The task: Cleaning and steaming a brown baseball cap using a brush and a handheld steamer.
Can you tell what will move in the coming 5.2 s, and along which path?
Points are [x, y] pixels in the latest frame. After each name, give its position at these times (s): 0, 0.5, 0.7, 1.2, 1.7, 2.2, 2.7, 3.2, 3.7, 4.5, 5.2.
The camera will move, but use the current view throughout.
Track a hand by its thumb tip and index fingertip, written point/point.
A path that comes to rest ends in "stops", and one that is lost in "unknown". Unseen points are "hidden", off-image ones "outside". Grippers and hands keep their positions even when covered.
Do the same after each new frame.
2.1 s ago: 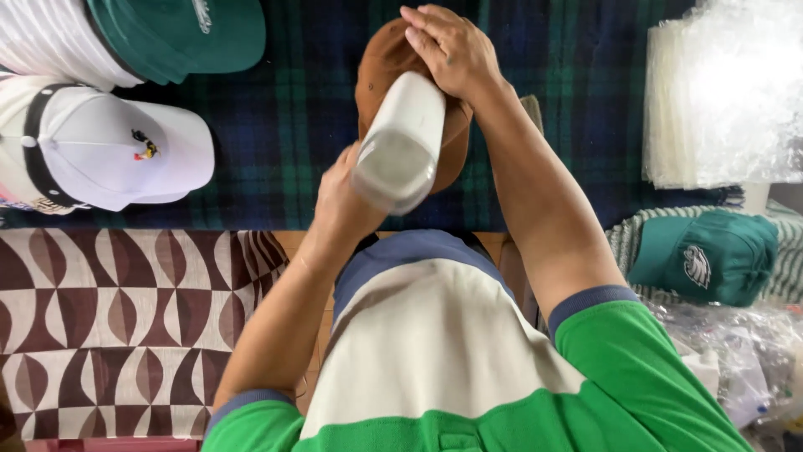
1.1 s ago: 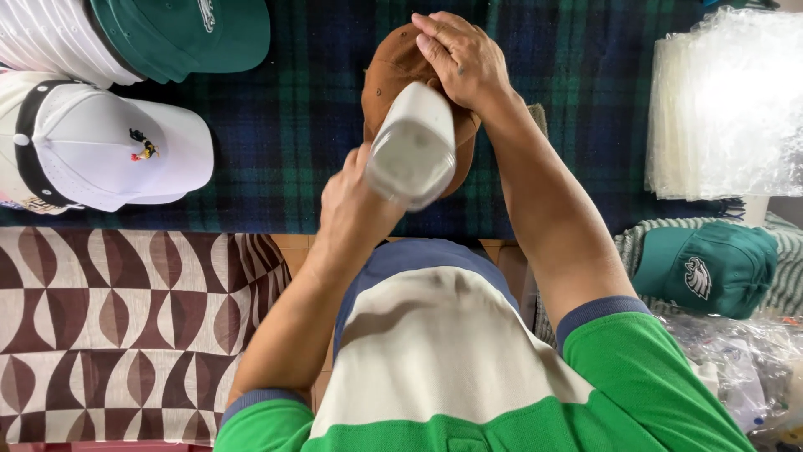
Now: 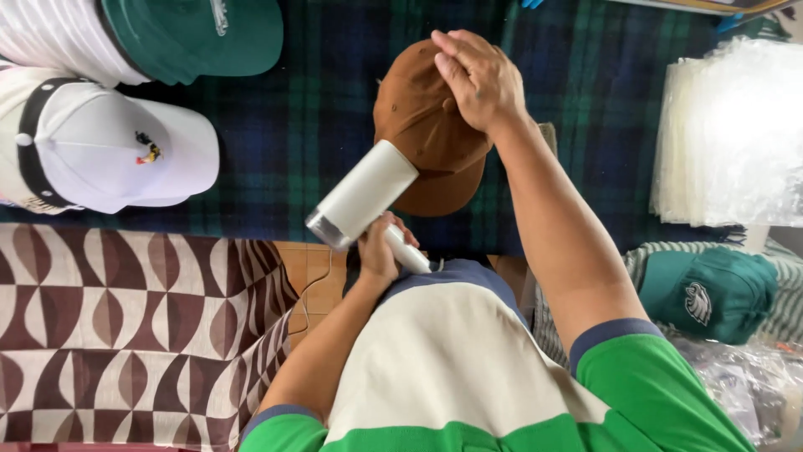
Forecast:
white handheld steamer: [363, 195] [318, 101] [319, 114] [357, 195] [386, 45] [467, 11] [395, 43] [323, 133] [340, 29] [521, 78] [493, 34]
brown baseball cap: [432, 123] [426, 131] [427, 128] [432, 127] [432, 131] [433, 133] [435, 130] [432, 128] [433, 129] [458, 135] [434, 131]
left hand: [390, 216]/[393, 226] [327, 137]/[332, 141] [332, 147]/[332, 158] [384, 217]/[378, 212] [385, 101]/[351, 60] [427, 66]/[409, 30] [390, 108]/[354, 75] [330, 168]/[333, 159] [331, 61]/[321, 84] [450, 117]/[449, 100] [423, 39]/[434, 48]
right hand: [442, 57]/[435, 34] [439, 63]/[434, 40] [441, 60]/[435, 38] [444, 57]/[438, 35] [470, 50]/[462, 35] [493, 53]/[480, 82] [485, 41]/[474, 40] [487, 46]/[473, 45] [484, 47]/[472, 50] [515, 157]/[524, 119] [515, 87]/[523, 60]

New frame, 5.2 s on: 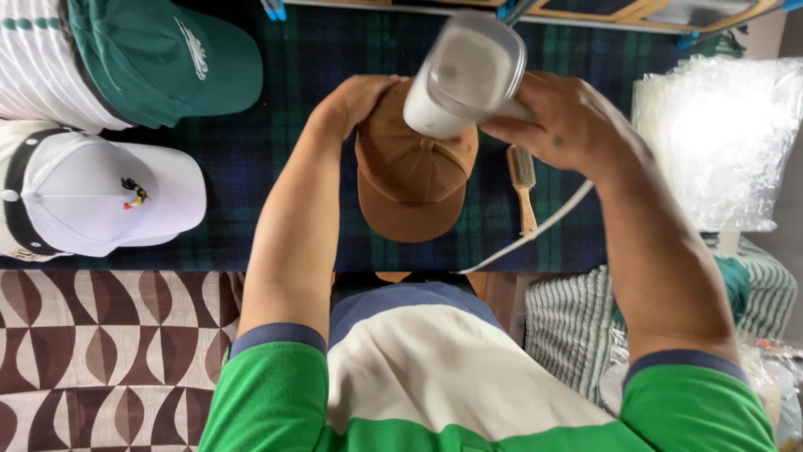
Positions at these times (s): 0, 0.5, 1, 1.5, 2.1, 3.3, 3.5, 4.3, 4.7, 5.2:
white handheld steamer: [462, 78] [409, 30] [489, 31] [540, 150] [501, 102] [496, 217] [504, 220] [380, 231] [351, 221] [493, 210]
brown baseball cap: [414, 161] [417, 156] [423, 155] [423, 158] [418, 160] [422, 160] [414, 150] [416, 144] [412, 148] [412, 155]
left hand: [398, 77]/[409, 83] [379, 82]/[394, 80] [400, 138]/[398, 107] [411, 120]/[400, 83] [428, 83]/[427, 74] [431, 84]/[428, 76] [398, 82]/[396, 82] [348, 198]/[372, 197] [345, 205]/[372, 207] [366, 203]/[373, 205]
right hand: [485, 127]/[492, 98] [446, 61]/[444, 45] [516, 37]/[516, 64] [554, 183]/[540, 169] [515, 151]/[520, 126] [483, 261]/[492, 243] [503, 257]/[501, 245] [395, 262]/[412, 229] [373, 253]/[389, 217] [499, 242]/[519, 229]

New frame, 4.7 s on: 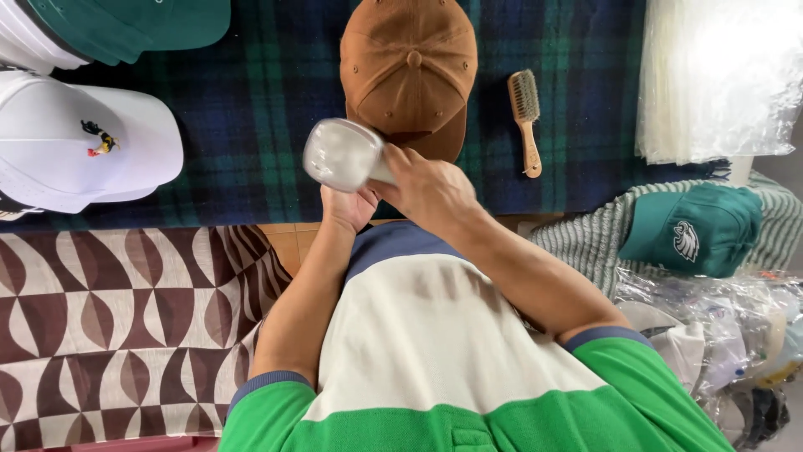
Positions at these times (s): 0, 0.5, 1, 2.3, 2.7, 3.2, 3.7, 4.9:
white handheld steamer: [345, 156] [499, 142] [388, 165] [485, 163] [484, 164] [504, 144] [500, 87] [529, 10]
left hand: [338, 147]/[367, 148] [360, 142]/[368, 145] [331, 142]/[378, 140] outside outside outside outside outside
right hand: [371, 190]/[386, 151] [505, 176]/[527, 161] [406, 199]/[421, 164] [472, 199]/[461, 192] [468, 192]/[467, 189] [484, 175]/[504, 155] [491, 139]/[500, 138] [536, 77]/[549, 41]

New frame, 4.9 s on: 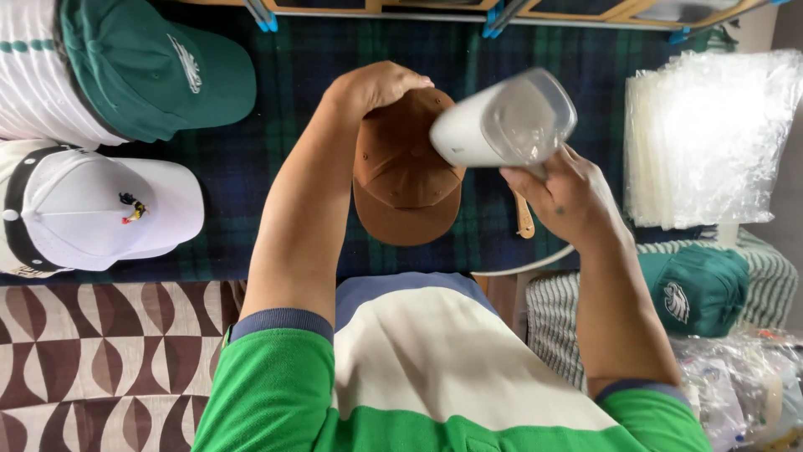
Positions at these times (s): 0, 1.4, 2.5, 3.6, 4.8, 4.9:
white handheld steamer: [502, 122] [510, 127] [520, 141] [517, 157] [403, 80] [438, 74]
left hand: [429, 78]/[432, 87] [390, 142]/[372, 106] [384, 126]/[375, 92] [400, 71]/[408, 68] [393, 142]/[376, 111] [424, 138]/[402, 104]
right hand: [510, 175]/[520, 145] [512, 176]/[533, 148] [527, 161]/[513, 184] [529, 175]/[523, 180] [410, 174]/[468, 125] [408, 175]/[470, 127]

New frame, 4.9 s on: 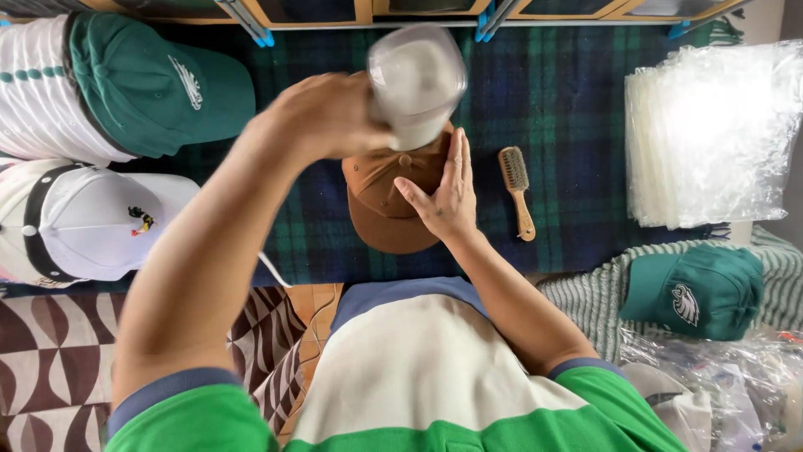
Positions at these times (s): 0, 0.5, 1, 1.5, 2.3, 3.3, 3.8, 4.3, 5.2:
white handheld steamer: [415, 85] [399, 89] [321, 104] [366, 41] [344, 99] [287, 156] [239, 183] [245, 186] [245, 186]
brown baseball cap: [397, 180] [397, 179] [401, 171] [395, 172] [394, 178] [396, 175] [399, 177] [401, 175] [404, 87]
left hand: [404, 148]/[384, 116] [383, 150]/[369, 91] [323, 158]/[290, 142] [342, 65]/[327, 55] [337, 159]/[309, 133] [306, 185]/[303, 183] [266, 196]/[256, 207] [344, 174]/[340, 159] [341, 77]/[354, 79]
right hand: [398, 182]/[458, 133] [398, 188]/[460, 133] [399, 188]/[463, 131] [420, 145]/[447, 109] [411, 125]/[423, 93] [414, 116]/[422, 92] [452, 147]/[454, 137] [452, 142]/[450, 135] [468, 55]/[447, 60]

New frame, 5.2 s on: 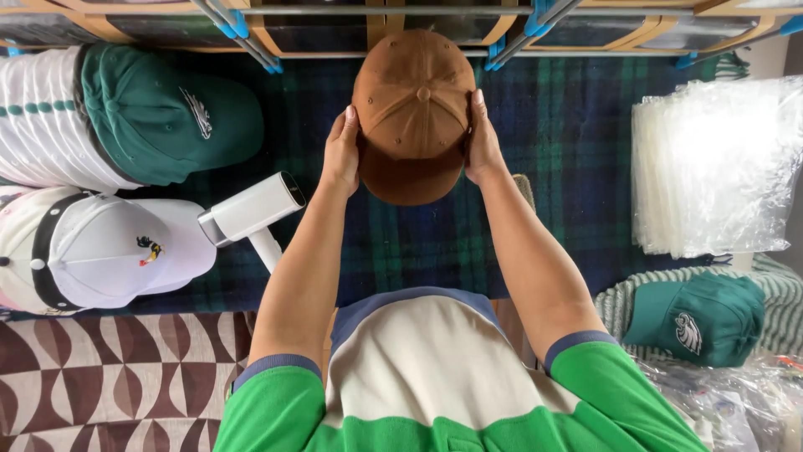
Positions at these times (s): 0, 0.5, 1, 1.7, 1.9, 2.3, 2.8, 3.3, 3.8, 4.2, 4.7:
brown baseball cap: [413, 116] [414, 135] [405, 240] [402, 246] [401, 249] [413, 240] [408, 237] [415, 232] [405, 229] [344, 252] [174, 273]
left hand: [350, 106]/[361, 105] [360, 152]/[356, 142] [362, 247]/[362, 240] [352, 235]/[362, 229] [351, 222]/[359, 221] [351, 215]/[356, 198] [351, 216]/[349, 206] [352, 219]/[353, 206] [362, 220]/[365, 218] [290, 268]/[291, 262] [164, 319]/[164, 317]
right hand: [479, 90]/[456, 88] [507, 113]/[481, 111] [459, 219]/[448, 219] [450, 229]/[442, 221] [455, 221]/[446, 212] [465, 187]/[465, 183] [493, 224]/[455, 212] [470, 222]/[447, 216] [448, 222]/[436, 223] [394, 226]/[383, 226] [179, 230]/[157, 225]

